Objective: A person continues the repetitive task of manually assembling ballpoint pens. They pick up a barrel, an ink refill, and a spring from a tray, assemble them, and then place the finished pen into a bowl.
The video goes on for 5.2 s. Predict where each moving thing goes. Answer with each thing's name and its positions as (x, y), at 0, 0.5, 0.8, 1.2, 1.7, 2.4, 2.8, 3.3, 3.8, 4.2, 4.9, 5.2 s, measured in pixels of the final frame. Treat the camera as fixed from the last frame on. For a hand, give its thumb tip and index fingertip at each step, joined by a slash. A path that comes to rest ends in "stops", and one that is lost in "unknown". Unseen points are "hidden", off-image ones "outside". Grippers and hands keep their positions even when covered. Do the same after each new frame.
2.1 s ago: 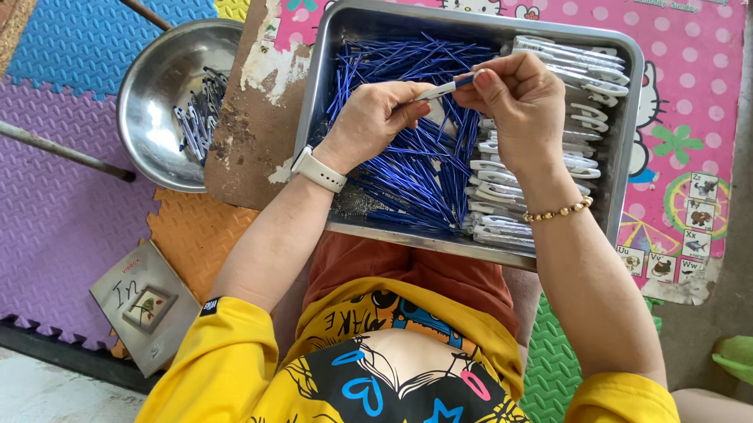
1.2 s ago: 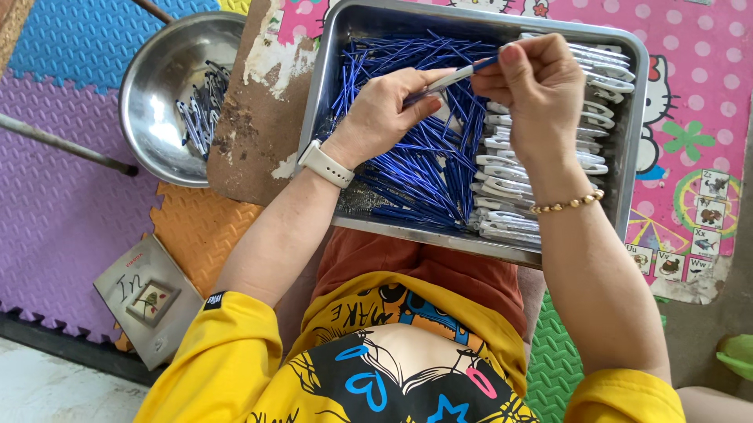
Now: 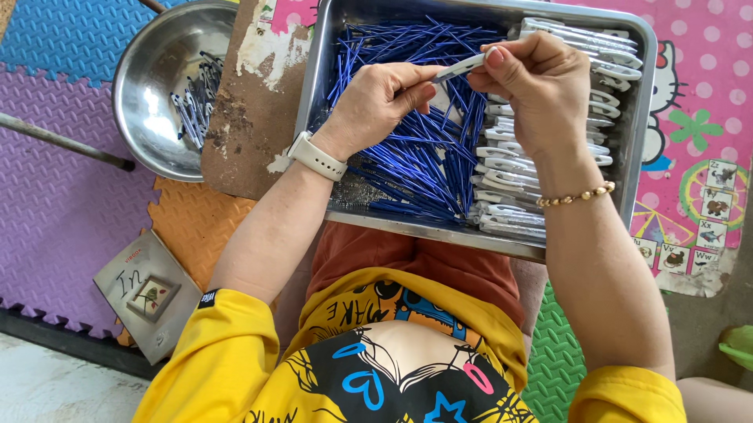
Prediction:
white pen barrel: (456, 69) (456, 67) (455, 67) (460, 67) (410, 21) hidden hidden hidden hidden hidden hidden hidden
white pen barrel: hidden hidden hidden hidden hidden (498, 69) (463, 26) (386, 16) (429, 47) (418, 48) (401, 35) (398, 37)
blue ink refill: hidden hidden hidden hidden hidden hidden hidden hidden (512, 40) (482, 105) (403, 183) (416, 167)
left hand: (437, 90)/(448, 70) (436, 90)/(445, 71) (434, 90)/(443, 73) (439, 91)/(450, 71) (391, 43)/(403, 35) (238, 53)/(237, 22) (434, 52)/(448, 31) (387, 30)/outside (416, 69)/(435, 60) (418, 64)/(412, 68) (405, 49)/(401, 53) (405, 48)/(401, 54)
right hand: (489, 55)/(491, 54) (489, 47)/(483, 45) (487, 47)/(484, 44) (490, 45)/(486, 46) (483, 123)/(481, 124) (488, 58)/(510, 59) (484, 57)/(491, 53) (439, 127)/(438, 129) (478, 54)/(485, 63) (459, 99)/(452, 95) (388, 170)/(384, 165) (395, 167)/(395, 161)

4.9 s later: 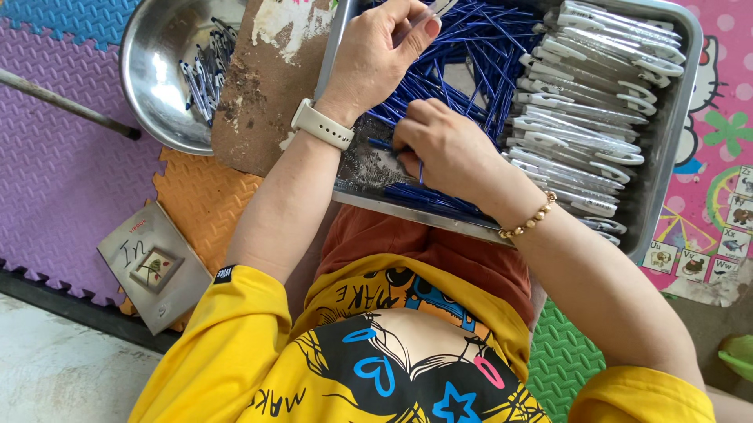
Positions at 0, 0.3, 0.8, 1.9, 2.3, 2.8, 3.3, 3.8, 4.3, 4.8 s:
white pen barrel: (435, 9) (432, 11) (463, 34) (472, 48) (474, 53) (455, 2) (458, 6) (456, 3) (461, 19) (468, 42)
blue ink refill: (421, 169) (436, 153) (576, 55) (592, 17) (592, 19) hidden hidden hidden hidden hidden
dark blue pen plunger: hidden hidden hidden hidden hidden hidden hidden (466, 76) (506, 21) (521, 28)
left hand: (439, 25)/(432, 30) (440, 24)/(432, 31) (451, 50)/(465, 41) (456, 60)/(478, 53) (457, 64)/(478, 55) (438, 27)/(472, 5) (441, 30)/(473, 11) (441, 27)/(467, 12) (444, 39)/(464, 24) (454, 52)/(469, 39)
right hand: (406, 155)/(402, 149) (414, 152)/(415, 145) (522, 25)/(527, 21) (570, 15)/(574, 3) (568, 17)/(567, 11) (492, 56)/(489, 44) (414, 152)/(430, 133) (482, 100)/(480, 95) (534, 43)/(524, 31) (547, 19)/(557, 14)

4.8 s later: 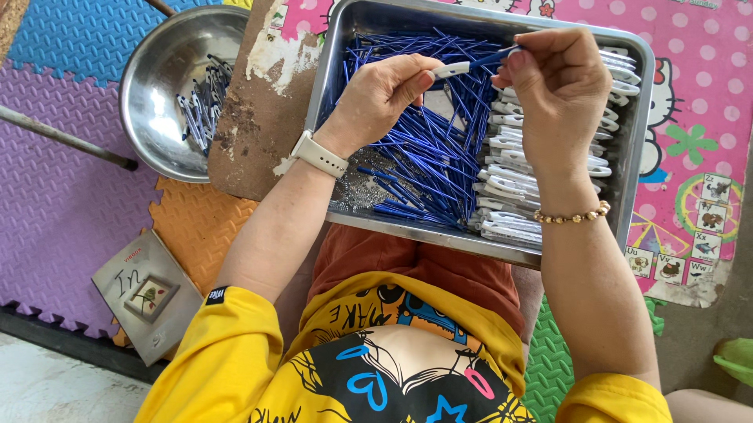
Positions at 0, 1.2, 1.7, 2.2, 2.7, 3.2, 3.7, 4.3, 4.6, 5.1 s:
white pen barrel: (445, 72) (461, 68) (461, 63) (196, 61) hidden hidden hidden hidden hidden hidden
white pen barrel: hidden hidden hidden hidden (499, 100) (389, 21) (369, 27) (367, 28) (380, 33) (399, 51)
blue ink refill: hidden hidden hidden hidden hidden (450, 129) (449, 124) (447, 118) (446, 115) (464, 114)
left hand: (432, 81)/(446, 69) (434, 86)/(449, 67) (432, 84)/(447, 65) (191, 91)/(194, 74) (283, 60)/(275, 32) (388, 42)/(402, 25) (377, 38)/(386, 14) (375, 39)/(387, 23) (385, 48)/(398, 40) (402, 64)/(416, 58)
right hand: (511, 50)/(520, 46) (501, 48)/(499, 51) (503, 48)/(501, 49) (487, 120)/(492, 123) (492, 96)/(493, 94) (417, 124)/(421, 125) (431, 130)/(431, 131) (413, 180)/(421, 170) (426, 147)/(436, 144) (421, 149)/(431, 138)

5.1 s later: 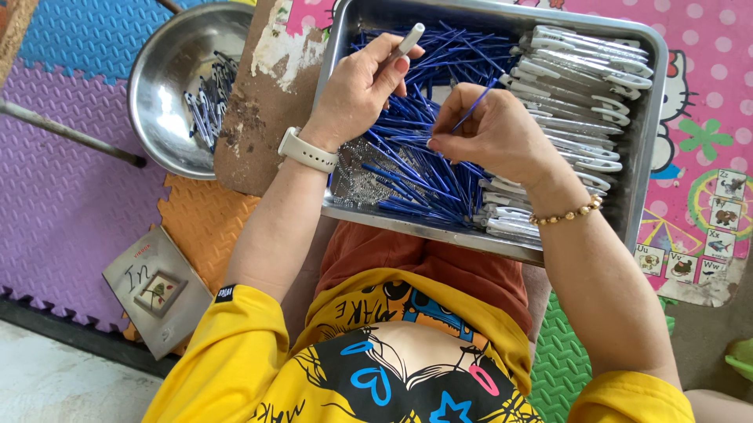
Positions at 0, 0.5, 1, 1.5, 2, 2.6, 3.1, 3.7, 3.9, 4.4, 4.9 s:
white pen barrel: (404, 47) (411, 57) (416, 89) (409, 78) (410, 75) (410, 74) (405, 75) (411, 76) (410, 77) (409, 81) (404, 77)
blue ink refill: (469, 110) (471, 104) (476, 102) (470, 111) (492, 92) (489, 93) (496, 90) (492, 95) (490, 95) (487, 98) (492, 95)
small metal spring: (427, 142) (426, 132) (431, 117) (429, 118) (435, 105) stops
left hand: (407, 60)/(421, 54) (416, 73)/(428, 69) (430, 119)/(429, 112) (427, 110)/(427, 101) (425, 107)/(431, 96) (420, 94)/(430, 101) (425, 104)/(425, 101) (425, 101)/(420, 106) (426, 90)/(419, 110) (429, 97)/(418, 111) (426, 106)/(423, 103)
right hand: (426, 146)/(436, 135) (427, 138)/(432, 137) (427, 129)/(437, 132) (425, 139)/(433, 140) (438, 106)/(446, 108) (445, 95)/(440, 112) (438, 109)/(452, 99) (442, 95)/(444, 115) (441, 93)/(444, 113) (433, 105)/(439, 101) (434, 108)/(445, 100)

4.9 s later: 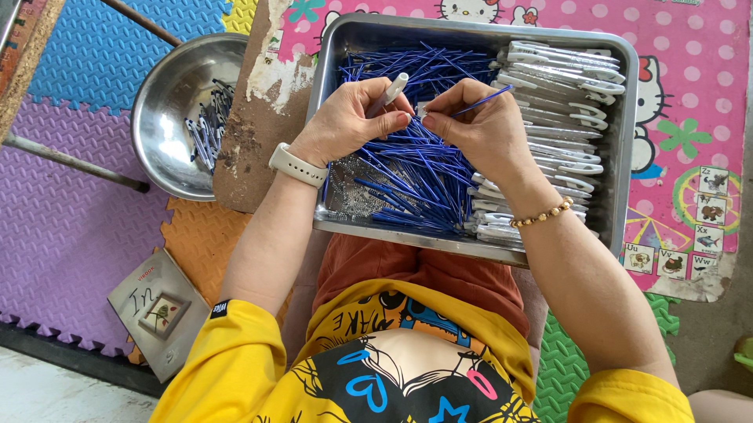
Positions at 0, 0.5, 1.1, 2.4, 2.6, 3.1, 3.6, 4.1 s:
white pen barrel: (389, 93) (405, 111) (409, 110) (409, 106) (403, 105) (401, 101) (399, 96) (398, 96)
blue ink refill: (474, 106) (476, 108) (459, 116) (480, 66) (459, 77) (433, 94) hidden hidden
left hand: (412, 119)/(409, 116) (415, 121)/(419, 116) (409, 117)/(421, 105) (413, 114)/(426, 98) (412, 113)/(423, 98) (410, 111)/(421, 95) (407, 106)/(416, 89) (407, 107)/(414, 87)
right hand: (420, 120)/(430, 113) (440, 110)/(438, 108) (434, 112)/(433, 104) (462, 73)/(532, 17) (476, 70)/(491, 27) (448, 87)/(445, 84) (437, 135)/(440, 134) (435, 132)/(433, 124)

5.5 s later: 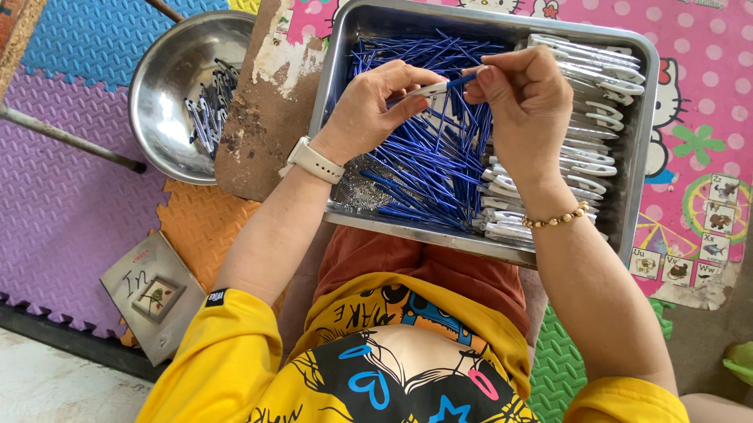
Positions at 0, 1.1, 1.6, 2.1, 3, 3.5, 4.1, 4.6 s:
white pen barrel: (425, 92) (442, 85) (456, 77) (456, 78) (355, 25) (171, 48) hidden hidden
white pen barrel: hidden hidden hidden hidden hidden (537, 157) (470, 72) (407, 37)
left hand: (432, 101)/(443, 80) (444, 107)/(453, 68) (433, 99)/(449, 72) (434, 101)/(449, 75) (359, 36)/(360, 7) (170, 72)/(162, 49) (442, 89)/(457, 69) (396, 57)/(405, 40)
right hand: (484, 66)/(488, 68) (468, 66)/(473, 77) (490, 53)/(484, 60) (486, 57)/(481, 62) (484, 185)/(499, 171) (520, 98)/(513, 99) (497, 57)/(506, 59) (446, 124)/(450, 122)

